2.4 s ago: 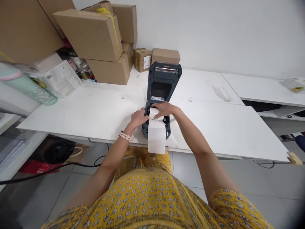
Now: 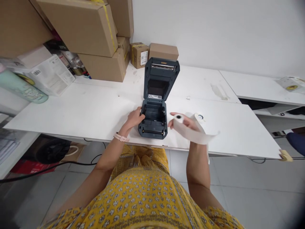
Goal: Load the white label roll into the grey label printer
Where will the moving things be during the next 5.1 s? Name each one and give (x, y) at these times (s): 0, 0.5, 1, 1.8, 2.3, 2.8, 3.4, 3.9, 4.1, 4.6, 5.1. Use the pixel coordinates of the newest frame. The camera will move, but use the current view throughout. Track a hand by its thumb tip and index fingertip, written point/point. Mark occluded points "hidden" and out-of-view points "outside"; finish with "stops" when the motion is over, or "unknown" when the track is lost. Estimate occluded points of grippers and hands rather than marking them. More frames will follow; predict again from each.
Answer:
small white paper roll: (178, 121) (153, 119) (153, 119) (152, 119) (152, 119) (154, 119) stops
left hand: (142, 116)/(143, 109) (145, 116)/(144, 109) (145, 115)/(143, 107) (145, 115)/(143, 106) (146, 116)/(150, 115) (151, 117)/(154, 116) (151, 118)/(154, 116) (151, 118)/(155, 116) (151, 118)/(156, 116) (151, 118)/(157, 117) (154, 118)/(157, 118)
right hand: (180, 123)/(169, 114) (153, 119)/(149, 114) (153, 118)/(150, 116) (150, 123)/(149, 115) (149, 123)/(149, 114) (149, 123)/(150, 110) (159, 117)/(157, 110) (160, 108)/(161, 105) (160, 108)/(163, 104) (161, 109)/(161, 106) (161, 108)/(161, 106)

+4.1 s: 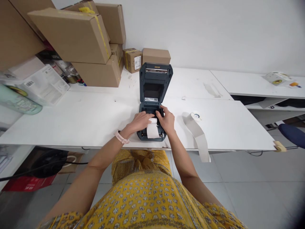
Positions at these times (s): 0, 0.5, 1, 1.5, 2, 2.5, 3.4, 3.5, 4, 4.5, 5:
left hand: (149, 121)/(154, 118) (150, 121)/(155, 119) (152, 121)/(155, 120) (153, 127)/(152, 125) (155, 129)/(153, 125) (156, 131)/(154, 126) (158, 132)/(154, 125) (158, 132)/(154, 126) (152, 127)/(155, 125) (151, 128)/(155, 125) (153, 132)/(155, 125)

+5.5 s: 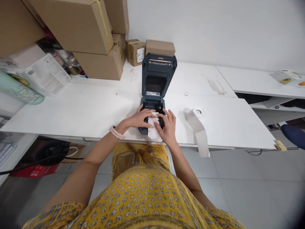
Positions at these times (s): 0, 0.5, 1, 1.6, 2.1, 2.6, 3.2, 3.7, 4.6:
grey label printer with hinged lid: (154, 96) (154, 96) (154, 96) (154, 96) (154, 106) (153, 113) stops
left hand: (154, 127)/(156, 119) (154, 130)/(157, 118) (154, 130)/(158, 117) (153, 142)/(156, 131) (147, 137)/(152, 136) (144, 136)/(142, 126) (145, 121)/(141, 112) (156, 135)/(158, 142) (132, 120)/(136, 115)
right hand: (156, 122)/(157, 115) (153, 129)/(150, 125) (153, 133)/(149, 126) (179, 95)/(179, 85) (176, 83)/(169, 82) (161, 127)/(157, 120) (163, 124)/(169, 113) (164, 126)/(158, 119) (161, 125)/(159, 115)

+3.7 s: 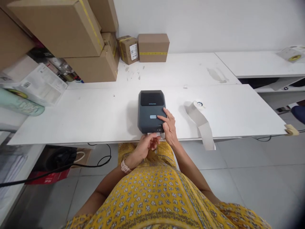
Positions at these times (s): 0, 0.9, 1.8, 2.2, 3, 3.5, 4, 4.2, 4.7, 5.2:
grey label printer with hinged lid: (152, 112) (152, 112) (151, 95) stops
large white label roll: (197, 107) (197, 107) (197, 107) (197, 107) (197, 107) (197, 107) (197, 107) (199, 104) (154, 103) (150, 106)
small white paper roll: (152, 111) (152, 111) (152, 111) (151, 112) (190, 116) (178, 107) stops
left hand: (157, 133)/(160, 139) (131, 120)/(135, 115) (143, 110)/(140, 102) (144, 110)/(140, 102) (140, 110)/(140, 100) stops
right hand: (164, 123)/(157, 117) (161, 122)/(158, 113) (163, 54)/(167, 37) (151, 106)/(148, 107) (190, 120)/(182, 110) (175, 110)/(177, 103) (212, 111)/(214, 99) (197, 111)/(196, 98) (159, 114)/(151, 97) (150, 113)/(145, 101)

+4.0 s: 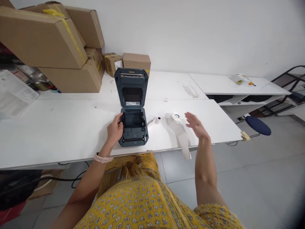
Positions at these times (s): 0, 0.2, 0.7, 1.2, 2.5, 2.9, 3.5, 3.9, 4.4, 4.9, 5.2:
large white label roll: (174, 120) (175, 117) (133, 118) stops
left hand: (122, 123)/(122, 113) (123, 123)/(123, 114) (123, 124)/(121, 113) (122, 124)/(121, 113) (122, 123)/(122, 115) (122, 123)/(121, 115) (122, 123)/(122, 115) (122, 123)/(122, 116) (122, 123)/(122, 117) (123, 123)/(122, 117) (123, 131)/(118, 125)
right hand: (186, 124)/(187, 114) (174, 124)/(174, 112) (138, 129)/(131, 112) (132, 126)/(127, 114) (128, 149)/(126, 139) (128, 149)/(125, 139) (126, 152)/(126, 138) (126, 153)/(126, 138) (126, 154)/(126, 139) stops

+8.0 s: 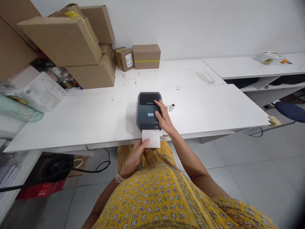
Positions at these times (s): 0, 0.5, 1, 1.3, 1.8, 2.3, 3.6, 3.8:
grey label printer with hinged lid: (150, 111) (150, 111) (150, 111) (150, 111) (150, 111) (149, 96) stops
large white label roll: (148, 107) (148, 107) (148, 107) (148, 107) (148, 107) (148, 107) (187, 105) (191, 109)
left hand: (150, 141)/(151, 142) (153, 142)/(152, 143) (133, 128)/(136, 134) (133, 120)/(136, 114) (131, 118)/(136, 111) (137, 107)/(135, 102) (138, 113)/(139, 110) (138, 113)/(139, 110)
right hand: (156, 112)/(154, 102) (152, 116)/(149, 118) (154, 117)/(149, 118) (163, 120)/(158, 112) (166, 120)/(162, 108) (159, 58)/(160, 54) (187, 114)/(180, 97) (191, 115)/(190, 104)

